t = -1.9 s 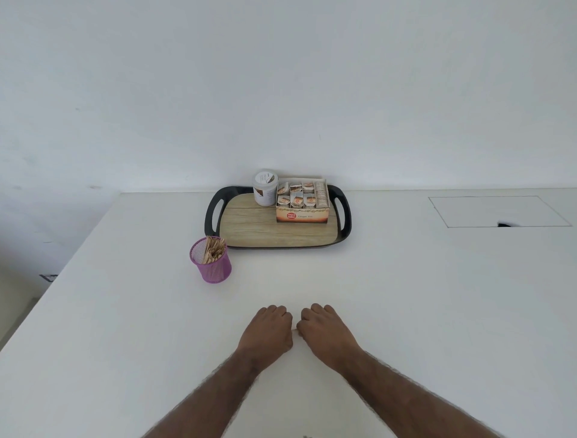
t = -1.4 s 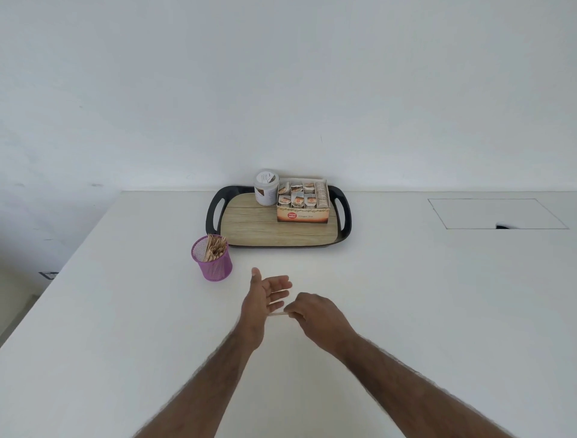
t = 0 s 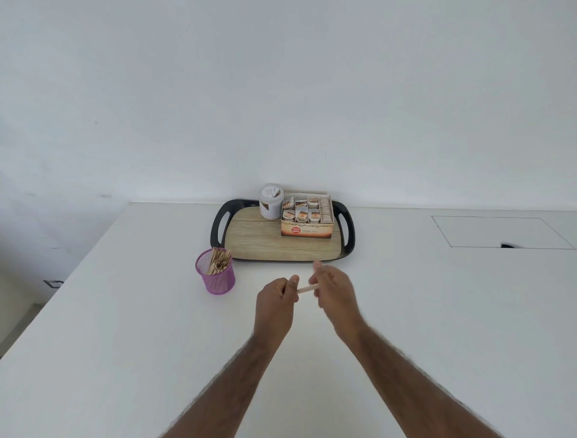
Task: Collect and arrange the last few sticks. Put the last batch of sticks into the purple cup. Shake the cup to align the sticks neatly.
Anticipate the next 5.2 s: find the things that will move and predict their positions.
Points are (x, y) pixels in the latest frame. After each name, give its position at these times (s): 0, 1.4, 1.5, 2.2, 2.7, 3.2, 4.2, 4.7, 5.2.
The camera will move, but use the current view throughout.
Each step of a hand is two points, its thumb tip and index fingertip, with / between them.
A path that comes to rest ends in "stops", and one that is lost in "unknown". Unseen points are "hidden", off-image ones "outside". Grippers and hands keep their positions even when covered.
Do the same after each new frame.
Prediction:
purple mesh cup: (216, 273) (216, 273) (216, 273) (216, 273) (216, 273) (216, 273) (240, 278) (243, 267) (252, 274)
small bunch of wooden sticks: (307, 289) (293, 287) (289, 286) (207, 251) hidden hidden hidden hidden hidden
left hand: (292, 276)/(295, 300) (273, 283)/(280, 293) (264, 282)/(276, 294) (264, 329)/(251, 304) (261, 330)/(250, 306) (210, 306)/(191, 289) (251, 303)/(239, 260) (258, 290)/(243, 254) (263, 302)/(248, 262)
right hand: (316, 264)/(315, 286) (312, 284)/(309, 284) (310, 281)/(306, 281) (219, 234)/(211, 240) (205, 256)/(209, 259) (235, 283)/(244, 267) (225, 293)/(246, 262) (227, 286)/(246, 251) (231, 296)/(254, 261)

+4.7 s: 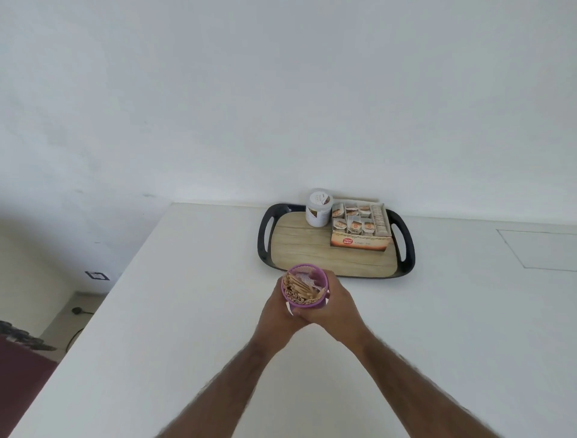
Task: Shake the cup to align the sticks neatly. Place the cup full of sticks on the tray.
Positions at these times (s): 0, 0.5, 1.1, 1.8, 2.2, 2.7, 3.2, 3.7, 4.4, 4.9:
purple mesh cup: (305, 288) (315, 297) (319, 302) (315, 303) (321, 301) (329, 298) (312, 306) (289, 283) (290, 215) (288, 211)
left hand: (323, 316)/(305, 274) (330, 331)/(312, 284) (338, 339)/(319, 285) (329, 330)/(314, 285) (333, 347)/(313, 287) (336, 335)/(319, 286) (329, 329)/(310, 285) (303, 303)/(287, 261) (285, 224)/(281, 205) (284, 215)/(283, 201)
right hand: (291, 311)/(309, 271) (297, 323)/(318, 283) (306, 326)/(322, 282) (299, 329)/(318, 288) (303, 327)/(326, 286) (311, 325)/(325, 283) (304, 336)/(313, 289) (287, 306)/(293, 267) (282, 223)/(294, 206) (281, 215)/(293, 201)

